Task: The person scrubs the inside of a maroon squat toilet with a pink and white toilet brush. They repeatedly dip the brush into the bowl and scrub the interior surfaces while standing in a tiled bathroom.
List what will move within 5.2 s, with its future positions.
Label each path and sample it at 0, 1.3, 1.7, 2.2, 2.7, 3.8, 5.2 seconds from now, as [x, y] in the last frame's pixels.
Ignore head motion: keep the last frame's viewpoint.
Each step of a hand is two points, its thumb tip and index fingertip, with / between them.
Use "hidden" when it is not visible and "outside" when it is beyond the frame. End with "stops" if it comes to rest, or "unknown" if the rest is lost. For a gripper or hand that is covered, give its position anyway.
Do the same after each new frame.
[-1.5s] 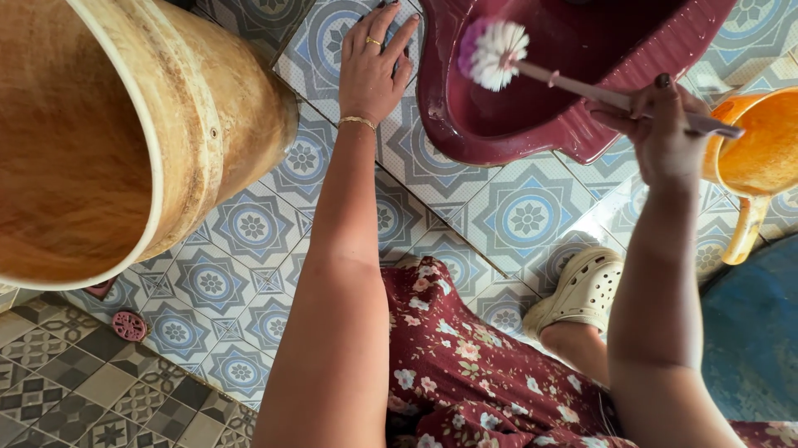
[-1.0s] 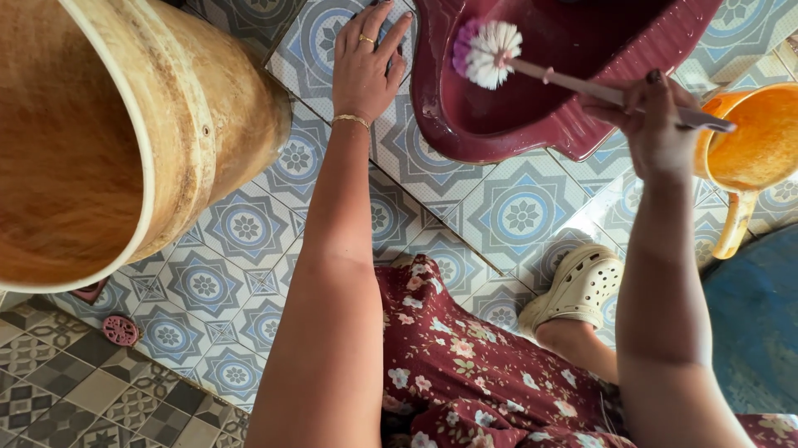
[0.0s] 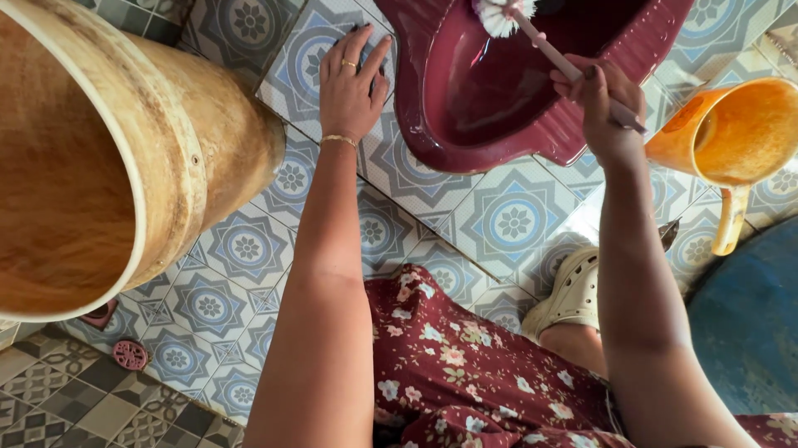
pink and white toilet brush: [552, 53] [536, 81] [528, 93] [536, 116] [549, 112] [537, 112] [533, 112]
right hand: [594, 66]/[569, 71] [563, 96]/[550, 88] [557, 106]/[545, 95] [587, 111]/[569, 122] [607, 102]/[588, 113] [607, 110]/[583, 124] [572, 122]/[550, 119]

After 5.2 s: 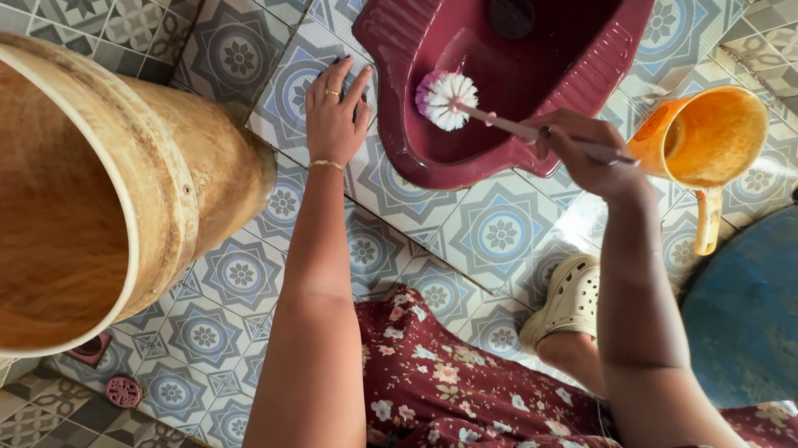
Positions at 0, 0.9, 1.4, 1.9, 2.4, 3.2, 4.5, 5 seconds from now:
pink and white toilet brush: [510, 127] [534, 105] [511, 127] [515, 121] [516, 82] [507, 120] [468, 136] [522, 109]
right hand: [547, 135]/[527, 132] [569, 110]/[557, 121] [561, 127]/[546, 139] [563, 121]/[547, 125] [547, 92]/[531, 90] [553, 128]/[535, 143] [458, 170]/[463, 185] [475, 140]/[492, 161]

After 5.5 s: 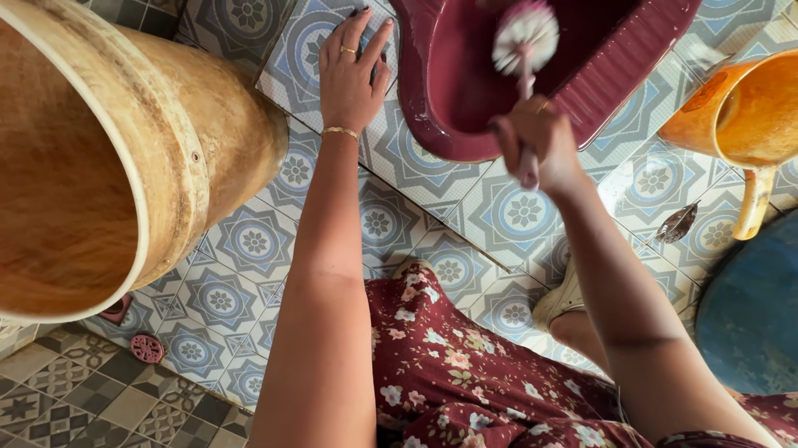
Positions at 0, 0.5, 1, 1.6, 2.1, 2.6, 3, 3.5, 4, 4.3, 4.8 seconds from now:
pink and white toilet brush: [526, 87] [486, 136] [490, 133] [487, 137] [487, 129] [523, 95] [556, 83] [559, 80] [557, 76] [554, 71] [554, 60]
right hand: [498, 121]/[514, 147] [429, 190]/[461, 203] [431, 187]/[461, 198] [428, 192]/[459, 203] [457, 168]/[473, 188] [552, 97]/[541, 136] [649, 60]/[616, 114] [656, 61]/[619, 113] [655, 63]/[619, 113] [643, 68]/[607, 108] [621, 68]/[585, 105]

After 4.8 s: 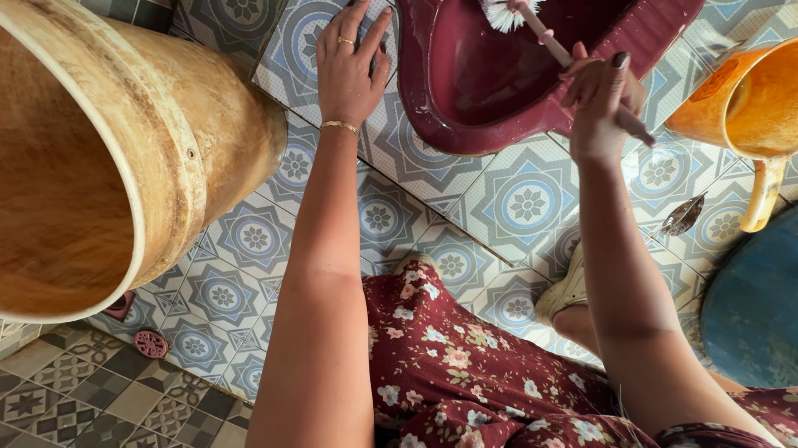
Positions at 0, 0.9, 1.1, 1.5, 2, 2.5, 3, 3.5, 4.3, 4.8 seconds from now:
pink and white toilet brush: [559, 50] [561, 71] [558, 90] [554, 73] [550, 66] [550, 81] [558, 93] [558, 96] [519, 79] [500, 88]
right hand: [627, 58]/[590, 96] [639, 56]/[608, 75] [605, 78]/[586, 95] [597, 67]/[566, 74] [586, 68]/[569, 89] [586, 92]/[567, 104] [601, 89]/[572, 89] [588, 77]/[567, 96] [540, 75]/[515, 78] [508, 93]/[493, 95]

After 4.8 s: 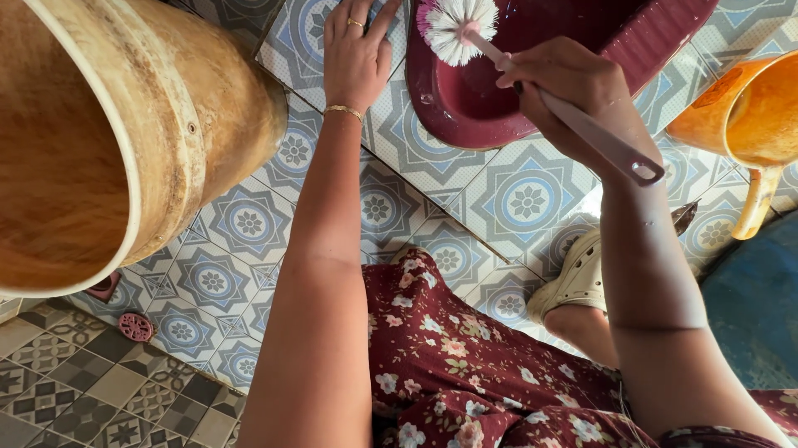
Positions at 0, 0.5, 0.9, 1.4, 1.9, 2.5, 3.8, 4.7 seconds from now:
pink and white toilet brush: [520, 78] [538, 150] [536, 147] [539, 56] [553, 61] [561, 92] [607, 124] [563, 63]
left hand: [380, 37]/[393, 1] [380, 39]/outside [380, 38]/outside [380, 39]/[392, 1] [381, 38]/[392, 1] [382, 40]/[393, 2] [380, 34]/outside [392, 42]/[375, 20]
right hand: [527, 84]/[512, 85] [538, 170]/[522, 156] [530, 166]/[512, 147] [551, 61]/[528, 65] [581, 65]/[551, 60] [577, 96]/[559, 94] [611, 137]/[591, 128] [557, 67]/[547, 56]

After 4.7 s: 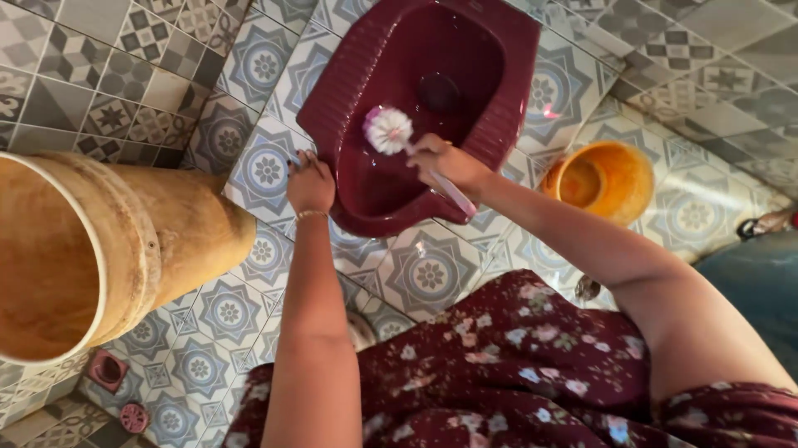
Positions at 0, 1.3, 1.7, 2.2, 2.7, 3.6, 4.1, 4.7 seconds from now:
pink and white toilet brush: [420, 158] outside [533, 29] [466, 3] [434, 32] [414, 186] [425, 115] [440, 155]
right hand: [415, 161]/[409, 155] outside/[497, 6] [557, 39]/[536, 40] outside/[455, 4] [418, 17]/[418, 26] [432, 193]/[416, 182] [436, 118]/[427, 127] [465, 147]/[446, 154]

